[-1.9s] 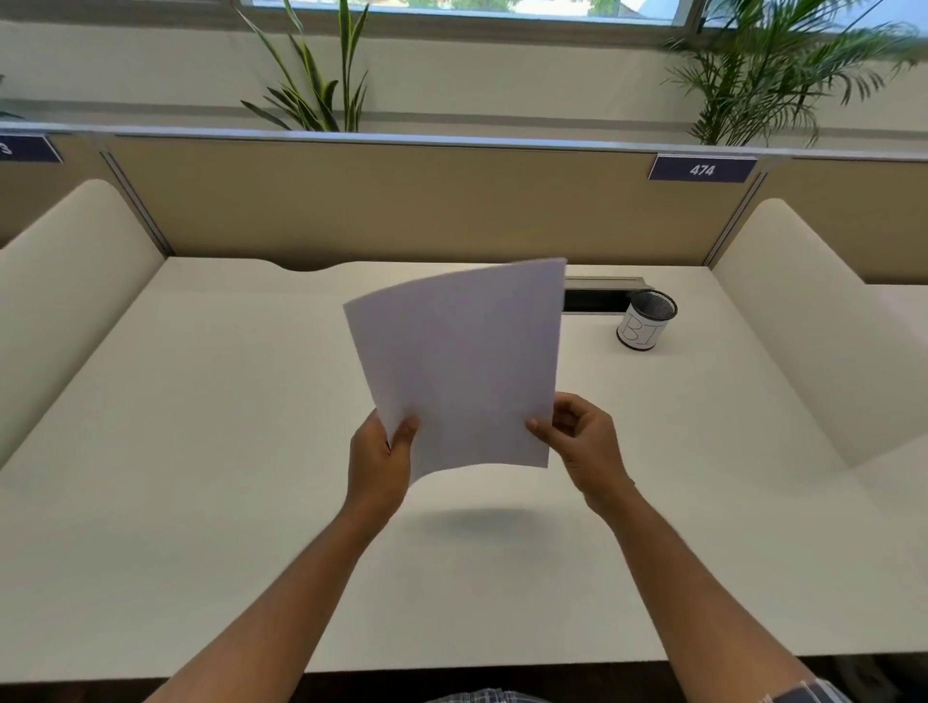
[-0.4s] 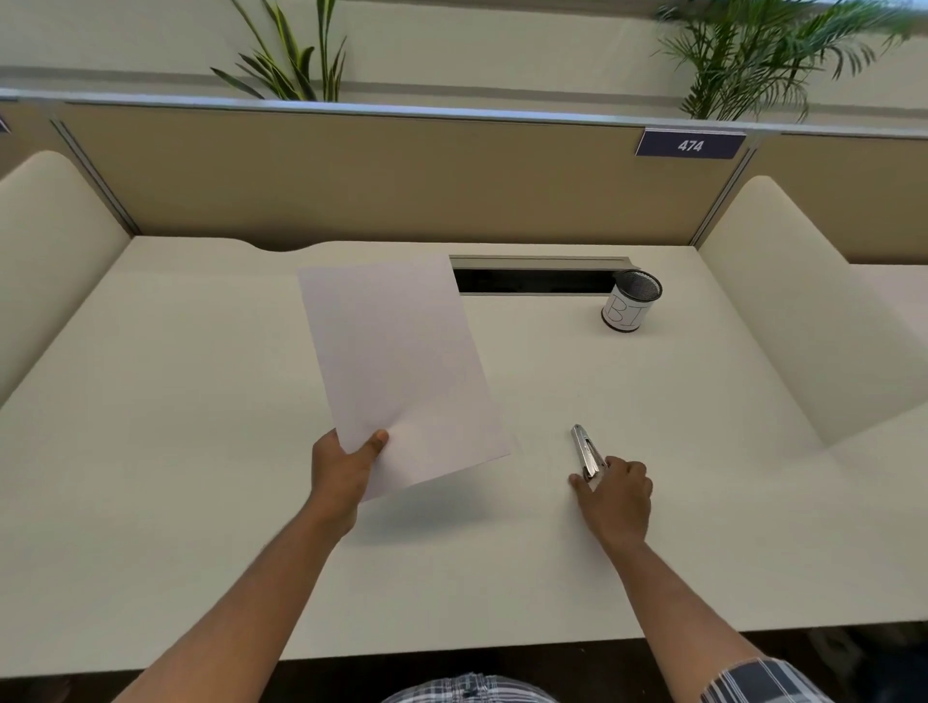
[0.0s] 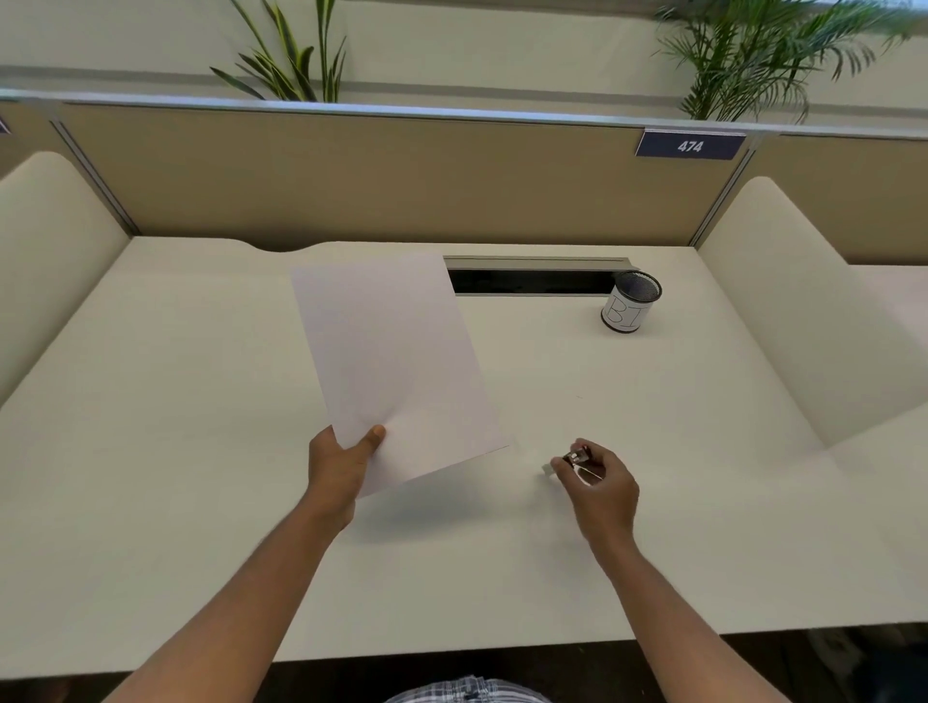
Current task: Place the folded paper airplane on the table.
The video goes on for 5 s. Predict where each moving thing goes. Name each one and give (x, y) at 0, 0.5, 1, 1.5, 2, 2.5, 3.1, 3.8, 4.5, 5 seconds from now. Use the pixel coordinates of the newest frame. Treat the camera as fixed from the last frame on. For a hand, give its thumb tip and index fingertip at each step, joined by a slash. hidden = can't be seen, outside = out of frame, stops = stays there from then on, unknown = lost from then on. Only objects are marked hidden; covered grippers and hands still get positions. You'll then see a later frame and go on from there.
white paper sheets: (397, 368) (399, 360) (400, 360) (398, 362) (408, 357) (413, 353) (409, 350) (398, 353) (405, 370) (414, 437)
small metal stapler: (576, 464) (506, 492) (503, 498) (503, 503) (510, 498) (515, 491) (511, 487) (563, 473) (576, 503) (576, 503)
left hand: (383, 425)/(370, 414) (382, 423)/(370, 410) (377, 427)/(366, 415) (376, 430)/(363, 419) (381, 428)/(369, 416) (389, 426)/(377, 415) (387, 421)/(376, 412) (381, 419)/(369, 409) (388, 420)/(377, 413) (370, 400)/(358, 385)
right hand: (557, 463)/(574, 446) (500, 473)/(503, 452) (492, 470)/(493, 456) (495, 465)/(493, 452) (504, 462)/(495, 454) (506, 454)/(499, 452) (507, 455)/(500, 447) (546, 483)/(559, 462) (514, 436)/(510, 428) (472, 421)/(469, 420)

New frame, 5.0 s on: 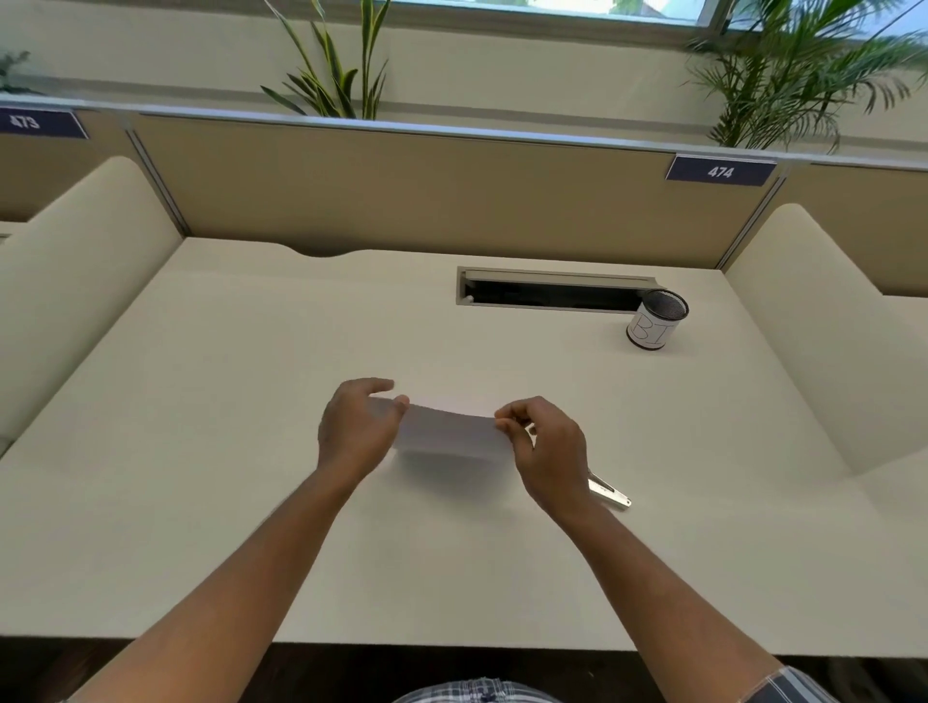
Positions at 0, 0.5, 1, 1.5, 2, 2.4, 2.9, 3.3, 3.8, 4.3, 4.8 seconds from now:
white paper sheets: (447, 432) (479, 468) (481, 476) (478, 476) (479, 468) (476, 464) (459, 488) (451, 490) (462, 481) (474, 433) (473, 414)
left hand: (407, 395)/(395, 381) (463, 407)/(462, 416) (473, 407)/(475, 422) (472, 408)/(475, 418) (475, 408)/(455, 383) (460, 392)/(453, 384) (438, 383)/(446, 380) (449, 386)/(457, 396) (438, 373)/(448, 385) (397, 362)/(404, 363) (405, 413)/(407, 408)
right hand: (503, 420)/(500, 419) (499, 409)/(494, 404) (487, 422)/(487, 434) (489, 422)/(486, 434) (505, 407)/(492, 411) (490, 401)/(467, 391) (460, 389)/(468, 372) (474, 395)/(470, 409) (502, 408)/(521, 378) (531, 426)/(533, 412) (528, 426)/(527, 424)

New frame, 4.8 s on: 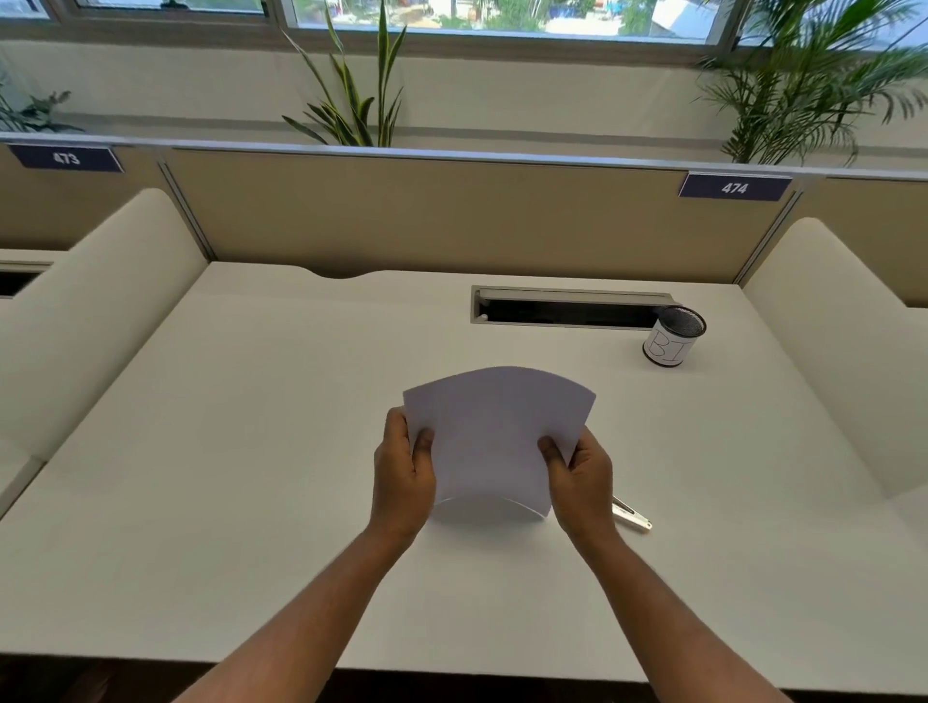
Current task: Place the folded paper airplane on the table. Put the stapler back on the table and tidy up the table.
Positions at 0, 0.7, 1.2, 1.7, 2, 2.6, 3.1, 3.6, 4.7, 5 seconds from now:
white paper sheets: (490, 435) (476, 392) (440, 360) (407, 325) (397, 315) stops
left hand: (423, 434)/(425, 429) (400, 386)/(413, 386) (373, 350)/(384, 351) (353, 315)/(354, 316) (349, 308)/(349, 310) (351, 305)/(348, 309) (344, 309)/(347, 310) (353, 321)/(344, 317) (521, 440)/(507, 408) (554, 434)/(540, 397)
right hand: (545, 447)/(544, 445) (533, 407)/(531, 391) (499, 358)/(493, 350) (452, 329)/(457, 323) (436, 319)/(442, 315) (431, 315)/(437, 312) (438, 314)/(440, 320) (437, 328)/(447, 328) (590, 450)/(582, 440) (632, 454)/(630, 438)

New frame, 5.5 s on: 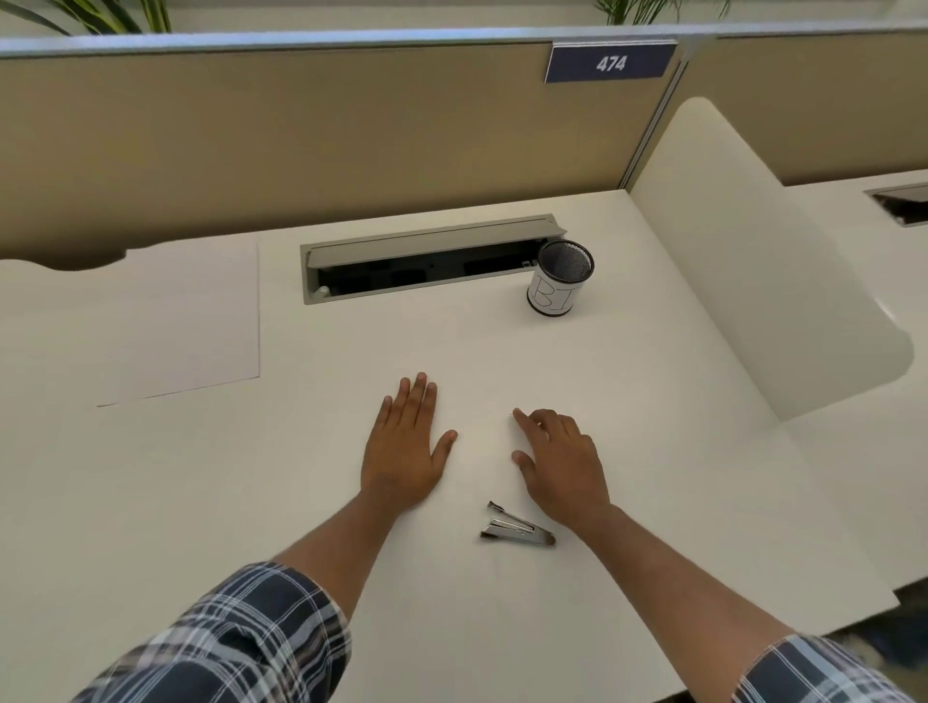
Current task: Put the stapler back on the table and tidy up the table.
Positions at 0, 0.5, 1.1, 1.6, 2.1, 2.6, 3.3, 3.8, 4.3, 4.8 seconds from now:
right hand: (520, 456)/(523, 418) (519, 449)/(521, 416) (529, 419)/(511, 412) (545, 454)/(519, 422) (552, 429)/(519, 413) (539, 421)/(522, 410) (531, 452)/(511, 456) (536, 430)/(522, 431) (506, 424)/(513, 439) (528, 471)/(513, 482)

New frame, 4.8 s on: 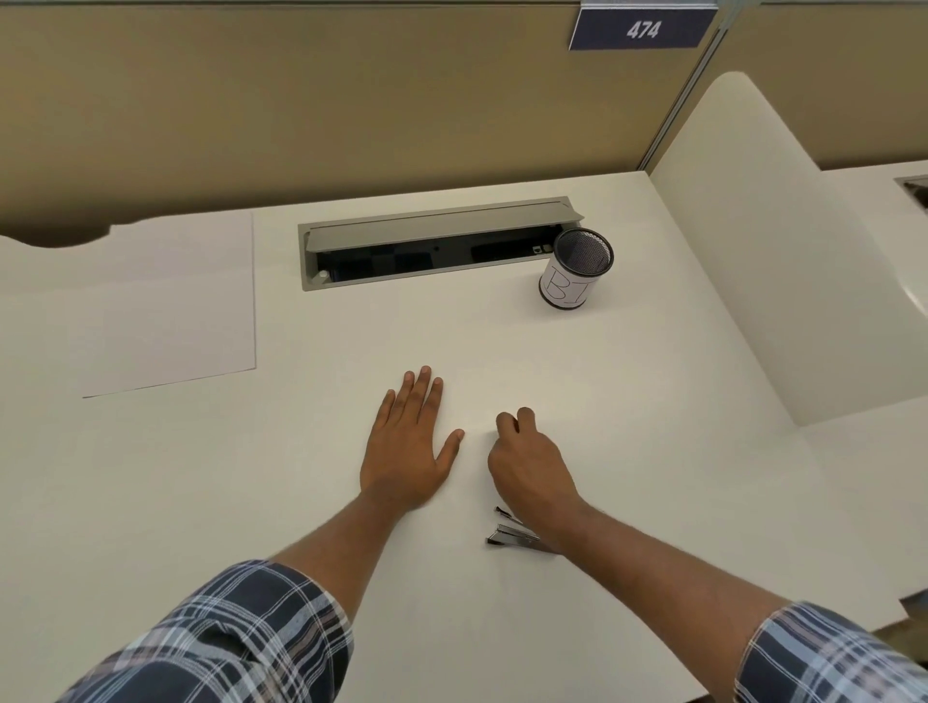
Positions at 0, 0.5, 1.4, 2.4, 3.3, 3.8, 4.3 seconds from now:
right hand: (537, 478)/(522, 489) (542, 432)/(526, 428) (568, 427)/(531, 409) (521, 413)/(522, 421) (535, 414)/(531, 416) (542, 404)/(536, 413) (545, 428)/(530, 405)

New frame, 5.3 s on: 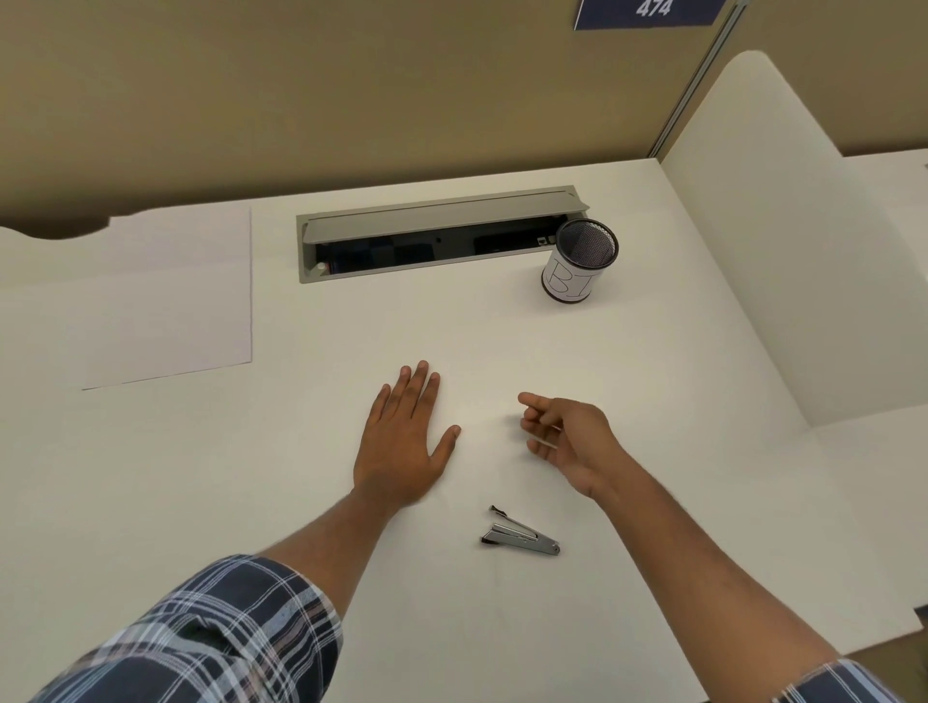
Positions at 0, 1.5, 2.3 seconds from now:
right hand: (544, 426)/(518, 404) (599, 233)/(591, 239) (595, 251)/(585, 248)

